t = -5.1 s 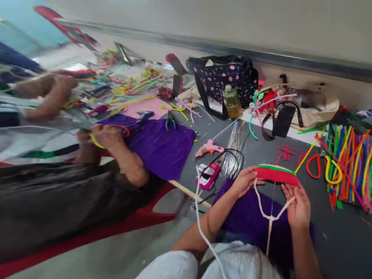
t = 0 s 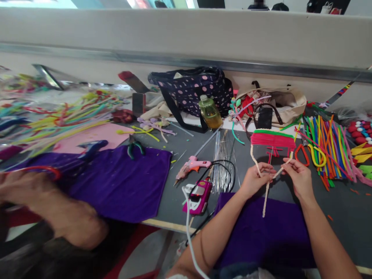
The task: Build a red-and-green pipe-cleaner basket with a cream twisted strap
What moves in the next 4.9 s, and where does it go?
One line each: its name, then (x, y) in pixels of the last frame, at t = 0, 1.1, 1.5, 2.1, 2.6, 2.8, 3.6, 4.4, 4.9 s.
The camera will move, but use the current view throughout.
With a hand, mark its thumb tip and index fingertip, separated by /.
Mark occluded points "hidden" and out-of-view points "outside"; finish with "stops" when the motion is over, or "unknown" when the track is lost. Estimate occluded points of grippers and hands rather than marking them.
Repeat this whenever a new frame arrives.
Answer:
red-and-green pipe-cleaner basket with cream strap: (273, 144) (272, 145) (274, 145) (277, 145) (276, 144) (276, 144) (273, 143) (265, 135) (262, 138)
left hand: (276, 176)/(273, 169) (277, 177)/(273, 169) (279, 183)/(275, 172) (280, 185)/(277, 178) (279, 185)/(277, 176) (280, 185)/(277, 176) (278, 182)/(276, 174) (270, 171)/(271, 163) (246, 154)/(251, 148)
right hand: (283, 164)/(284, 160) (283, 164)/(283, 162) (289, 162)/(288, 160) (297, 159)/(293, 164) (294, 160)/(293, 165) (295, 160)/(293, 165) (289, 163)/(287, 164) (266, 176)/(267, 169) (293, 162)/(290, 159)

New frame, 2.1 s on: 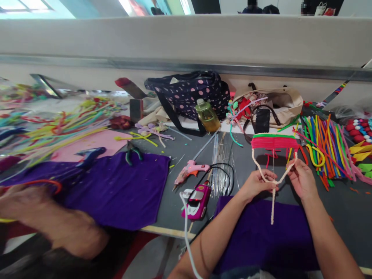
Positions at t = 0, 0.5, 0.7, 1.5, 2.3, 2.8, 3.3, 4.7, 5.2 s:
red-and-green pipe-cleaner basket with cream strap: (274, 146) (273, 145) (273, 145) (271, 144) (263, 137) (259, 140) (257, 159) (244, 152) (245, 152)
left hand: (279, 187)/(276, 179) (278, 187)/(276, 178) (278, 187)/(276, 178) (276, 184)/(275, 176) (268, 173)/(269, 164) (243, 157)/(249, 150) (250, 162)/(253, 154) (242, 157)/(239, 151) (245, 159)/(241, 153)
right hand: (295, 160)/(291, 165) (292, 161)/(291, 166) (293, 161)/(291, 166) (287, 164)/(285, 165) (265, 178)/(265, 171) (291, 163)/(289, 160) (293, 134)/(288, 135) (286, 147)/(287, 145) (280, 141)/(282, 140)

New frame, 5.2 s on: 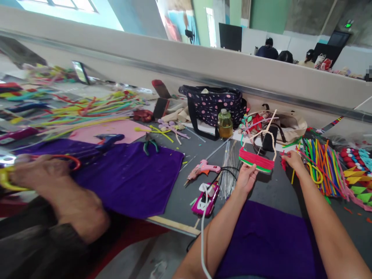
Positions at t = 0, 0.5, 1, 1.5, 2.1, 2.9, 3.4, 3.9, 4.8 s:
red-and-green pipe-cleaner basket with cream strap: (257, 159) (267, 169) (268, 172) (268, 173) (267, 173) (263, 172) (267, 176) (267, 202) (266, 201)
pink hot glue gun: (202, 169) (202, 169) (202, 169) (202, 169) (202, 169) (202, 169) (202, 171) (193, 148) (311, 165)
left hand: (257, 165)/(253, 160) (267, 172)/(266, 162) (271, 175)/(268, 169) (273, 175)/(268, 168) (270, 171)/(266, 165) (268, 169)/(266, 166) (268, 175)/(271, 171) (272, 182)/(276, 176) (268, 197)/(278, 191)
right hand: (285, 156)/(286, 155) (281, 172)/(279, 173) (284, 174)/(280, 174) (287, 175)/(285, 175) (282, 177)/(284, 173) (271, 175)/(270, 168) (207, 172)/(208, 168) (199, 159)/(199, 152) (301, 168)/(300, 167)

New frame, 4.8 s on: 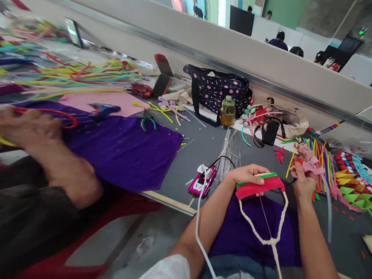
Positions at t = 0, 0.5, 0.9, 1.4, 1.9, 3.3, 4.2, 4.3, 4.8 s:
red-and-green pipe-cleaner basket with cream strap: (261, 188) (269, 173) (271, 174) (268, 165) (265, 161) stops
pink hot glue gun: (307, 160) (299, 168) (296, 167) (302, 173) (291, 176) stops
left hand: (264, 184)/(273, 181) (273, 165)/(277, 163) (273, 177)/(273, 166) (270, 165)/(268, 163) (267, 161)/(265, 160) stops
right hand: (298, 162)/(297, 162) (289, 172)/(288, 171) (283, 172)/(284, 171) (291, 177)/(291, 176) (284, 180)/(285, 179) (284, 181)/(284, 180) (281, 181)/(280, 177) (281, 181)/(280, 176) (284, 181)/(282, 180)

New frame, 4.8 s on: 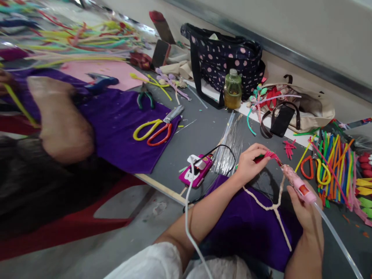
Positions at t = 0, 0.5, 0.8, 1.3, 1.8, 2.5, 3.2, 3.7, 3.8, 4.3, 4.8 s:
red-and-green pipe-cleaner basket with cream strap: (269, 157) (268, 155) (268, 155) (268, 154) (268, 154) (268, 154) (270, 160) (259, 176) (261, 175) (265, 173) (265, 175)
pink hot glue gun: (299, 184) (300, 185) (300, 185) (301, 185) (302, 185) (305, 169) (283, 150) stops
left hand: (271, 158)/(272, 157) (269, 156)/(270, 155) (268, 155)/(269, 154) (268, 154)/(268, 153) (268, 154)/(268, 153) (267, 155)/(268, 154) (270, 159)/(272, 154) (270, 167)/(265, 166) (272, 167)/(266, 164) (275, 165)/(269, 164) (276, 165)/(271, 165)
right hand: (290, 190)/(288, 186) (291, 189)/(289, 187) (291, 190)/(289, 186) (291, 190)/(290, 187) (291, 190)/(289, 187) (302, 170)/(298, 165) (284, 171)/(281, 166) (287, 168)/(282, 164) (288, 169)/(287, 164) (268, 171)/(268, 168) (269, 169)/(268, 172)

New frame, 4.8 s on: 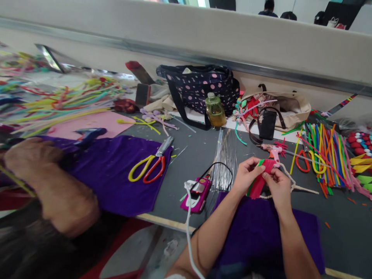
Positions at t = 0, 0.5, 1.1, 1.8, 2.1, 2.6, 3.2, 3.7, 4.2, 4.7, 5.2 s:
red-and-green pipe-cleaner basket with cream strap: (260, 179) (259, 179) (258, 179) (259, 180) (258, 179) (259, 173) (265, 153) (272, 142) (269, 141) (267, 155) (268, 158)
left hand: (267, 167)/(263, 169) (266, 166)/(263, 167) (264, 166)/(265, 163) (264, 166)/(265, 163) (264, 166)/(265, 163) (265, 160)/(264, 160) (270, 143)/(267, 141) (259, 149)/(258, 147) (255, 146)/(252, 144) (254, 152)/(252, 150) (254, 153)/(253, 152)
right hand: (263, 173)/(264, 175) (266, 170)/(263, 175) (264, 170)/(263, 175) (264, 170)/(262, 173) (265, 171)/(262, 171) (283, 161)/(279, 160) (291, 148)/(289, 150) (296, 155)/(292, 156) (296, 165)/(292, 162) (285, 175)/(280, 174) (293, 158)/(286, 162)

